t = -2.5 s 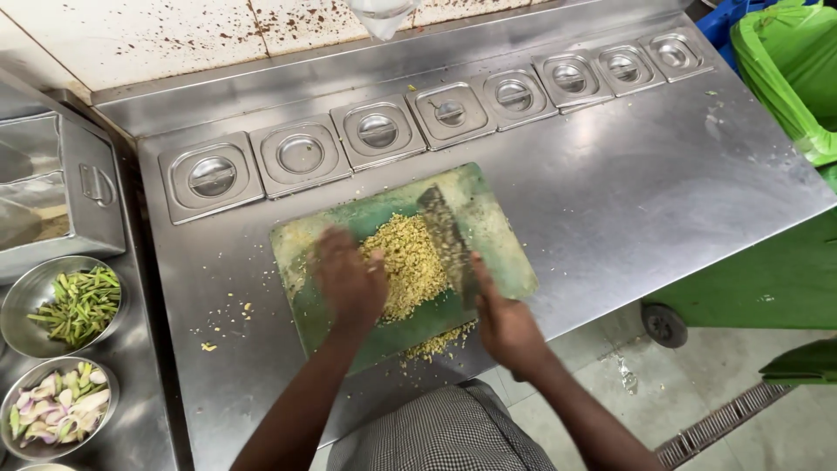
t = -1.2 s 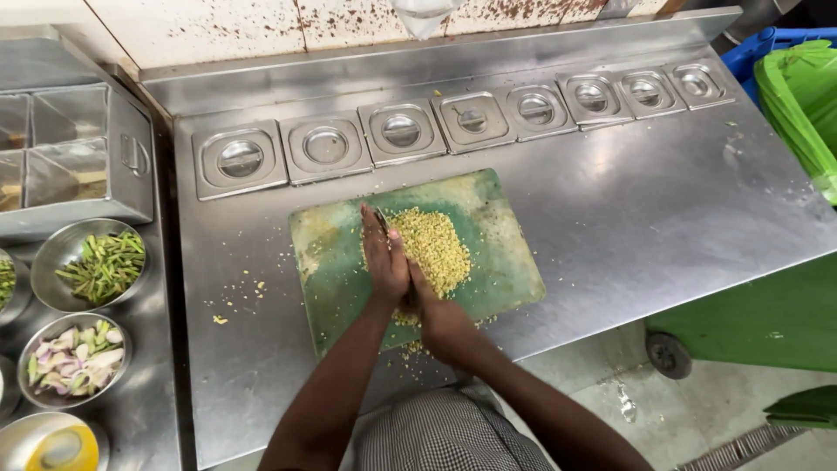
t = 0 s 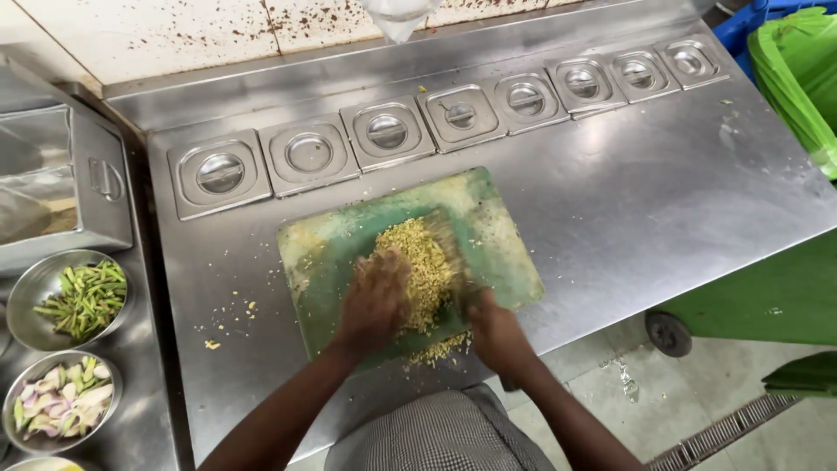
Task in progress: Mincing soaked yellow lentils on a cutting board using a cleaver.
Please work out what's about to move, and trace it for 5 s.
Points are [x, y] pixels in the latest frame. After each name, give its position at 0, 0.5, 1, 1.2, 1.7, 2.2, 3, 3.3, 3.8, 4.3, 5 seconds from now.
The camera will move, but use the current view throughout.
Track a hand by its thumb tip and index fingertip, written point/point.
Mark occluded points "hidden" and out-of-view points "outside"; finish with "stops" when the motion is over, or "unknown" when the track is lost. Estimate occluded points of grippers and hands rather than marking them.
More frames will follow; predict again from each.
steel cleaver: [452, 268] [426, 261] [408, 271] [399, 276] [440, 267] [534, 269] [453, 265] [425, 267] [411, 274] [518, 271] [474, 264]
pile of minced yellow lentils: [415, 271] [407, 268] [407, 268] [407, 268] [391, 283] [398, 257] [408, 275] [425, 261] [421, 268] [427, 275] [432, 271]
left hand: [416, 308]/[413, 268] [426, 241]/[395, 209] [398, 237]/[368, 207] [386, 242]/[355, 212] [355, 236]/[336, 204] [467, 307]/[483, 281] [390, 286]/[369, 260] [416, 256]/[388, 230] [401, 245]/[373, 217] [435, 231]/[422, 196] [430, 282]/[408, 245]
right hand: [475, 311]/[481, 303] [445, 307]/[448, 300] [430, 319]/[434, 308] [421, 323]/[425, 317] [471, 300]/[471, 306] [542, 311]/[547, 319] [471, 314]/[474, 265] [447, 310]/[452, 260] [435, 317]/[434, 269] [535, 305]/[540, 309] [490, 300]/[496, 292]

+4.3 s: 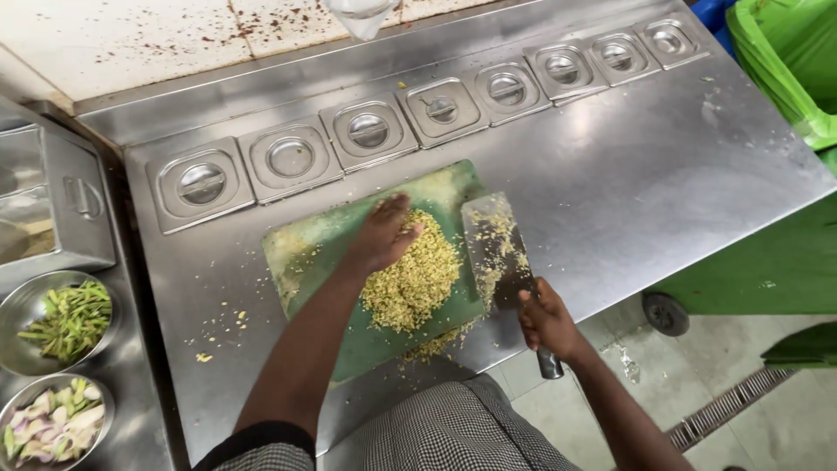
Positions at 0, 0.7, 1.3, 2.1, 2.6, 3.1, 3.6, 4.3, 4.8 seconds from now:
steel cleaver: [501, 262] [456, 258] [413, 264] [404, 270] [487, 286] [443, 254] [413, 252] [426, 270] [429, 284]
pile of minced yellow lentils: [411, 272] [414, 268] [399, 276] [399, 276] [404, 274] [405, 268] [379, 259] stops
left hand: [416, 228]/[402, 193] [413, 279]/[388, 243] [410, 242]/[380, 216] [368, 236]/[341, 205] [417, 235]/[408, 200] [400, 279]/[382, 238] [408, 239]/[385, 205] [403, 339]/[420, 287] [436, 313]/[443, 256]
right hand: [519, 294]/[525, 298] [474, 293]/[479, 284] [436, 303]/[435, 293] [425, 298]/[426, 290] [489, 324]/[487, 320] [457, 301]/[464, 294] [424, 303]/[428, 299] [458, 278]/[451, 285] [476, 296]/[459, 292]

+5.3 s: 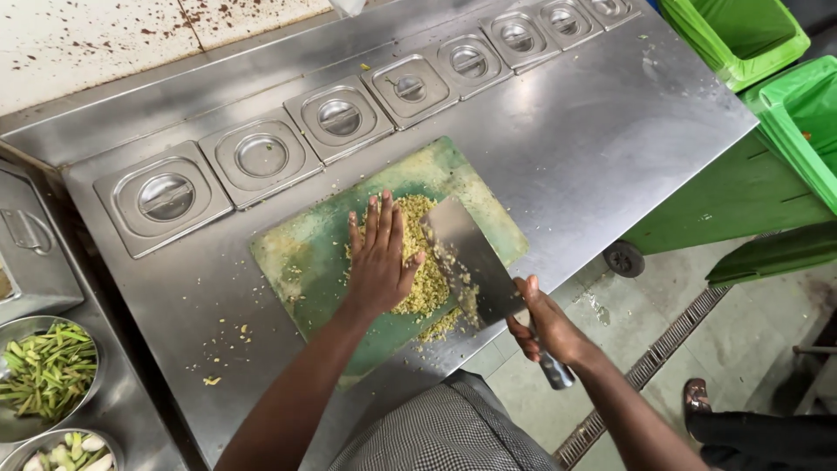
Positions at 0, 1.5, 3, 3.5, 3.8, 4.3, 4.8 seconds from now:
steel cleaver: [477, 266] [471, 255] [458, 282] [422, 280] [411, 278] [418, 257] [451, 244]
left hand: [423, 251]/[396, 204] [346, 237]/[418, 219] [323, 211]/[374, 196] [335, 221]/[399, 214] [329, 230]/[387, 219] [320, 240]/[389, 230] [305, 250]/[385, 240]
right hand: [532, 278]/[500, 280] [502, 297]/[494, 328] [496, 340]/[504, 354] [470, 332]/[479, 338] [460, 322]/[469, 326] [462, 300]/[464, 301] [482, 288]/[497, 299]

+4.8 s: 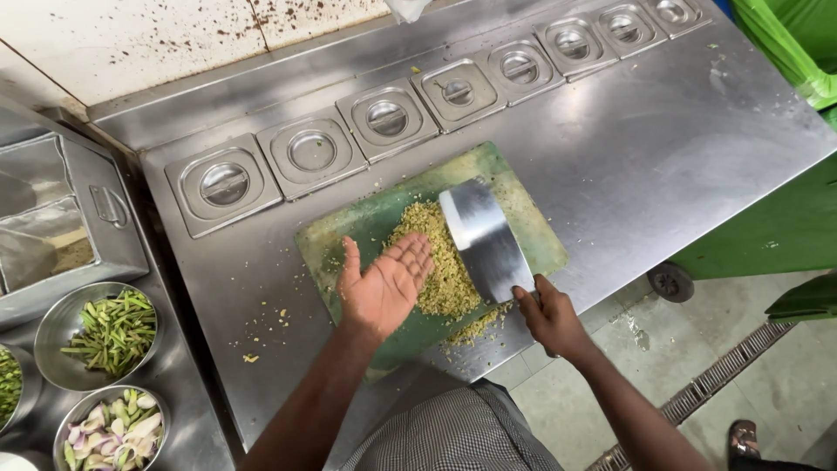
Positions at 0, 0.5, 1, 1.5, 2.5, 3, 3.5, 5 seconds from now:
steel cleaver: [488, 246] [466, 273] [456, 271] [462, 262] [480, 252] [508, 275] [586, 264] [533, 237]
pile of minced yellow lentils: [434, 259] [434, 259] [434, 259] [434, 259] [434, 259] [434, 259] [456, 237] [475, 245]
left hand: [348, 239]/[423, 237] [327, 227]/[385, 208] [336, 229]/[387, 217] [343, 224]/[400, 214] [406, 259]/[459, 276] [417, 251]/[425, 257] [480, 325]/[498, 300] [472, 272]/[453, 235]
right hand: [517, 293]/[531, 305] [485, 329]/[476, 326] [479, 325]/[471, 322] [481, 314]/[475, 310] [528, 293]/[508, 320] [540, 318]/[534, 338] [601, 313]/[604, 301] [545, 278]/[553, 272]

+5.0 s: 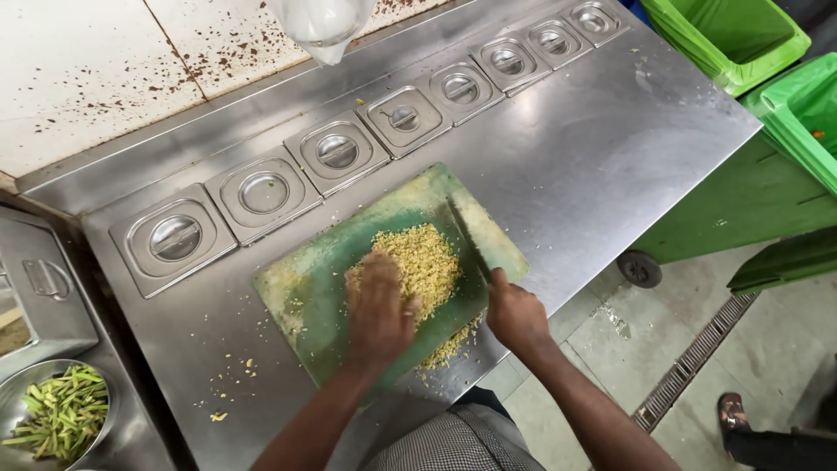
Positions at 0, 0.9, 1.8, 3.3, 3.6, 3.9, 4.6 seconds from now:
steel cleaver: [475, 251] [417, 255] [382, 265] [434, 238] [428, 247] [419, 244] [413, 245]
left hand: [415, 295]/[393, 261] [419, 244]/[388, 212] [372, 240]/[339, 212] [397, 277]/[356, 268] [434, 287]/[398, 261] [413, 257]/[378, 243] [403, 241]/[369, 218]
right hand: [491, 290]/[498, 283] [434, 301]/[441, 293] [405, 313]/[409, 299] [487, 283]/[456, 237] [483, 288]/[452, 240] [470, 287]/[442, 233] [451, 290]/[437, 235]

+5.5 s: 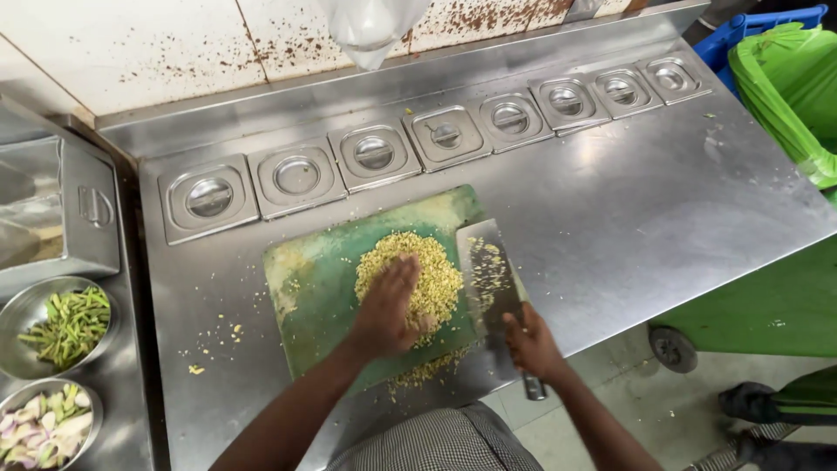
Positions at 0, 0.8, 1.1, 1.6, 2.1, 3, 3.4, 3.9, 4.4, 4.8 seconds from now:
steel cleaver: [493, 284] [422, 284] [408, 289] [449, 290] [469, 280] [417, 286] [407, 280] [487, 285] [510, 310] [440, 296]
pile of minced yellow lentils: [409, 283] [397, 296] [397, 296] [397, 300] [401, 284] [402, 288] [402, 288] [413, 296] [406, 288] [407, 296]
left hand: [431, 315]/[414, 261] [416, 271]/[386, 238] [407, 270]/[376, 238] [376, 246]/[363, 221] [451, 346]/[447, 297] [411, 262]/[381, 233] [398, 261]/[360, 233] [394, 251]/[378, 222] [461, 347]/[463, 309] [396, 293]/[359, 270]
right hand: [506, 314]/[508, 319] [438, 335]/[447, 327] [439, 348]/[438, 335] [472, 327]/[475, 328] [490, 315]/[497, 310] [438, 329]/[442, 320] [431, 341]/[436, 326] [507, 317]/[507, 317] [520, 341]/[515, 337] [464, 331]/[469, 324]

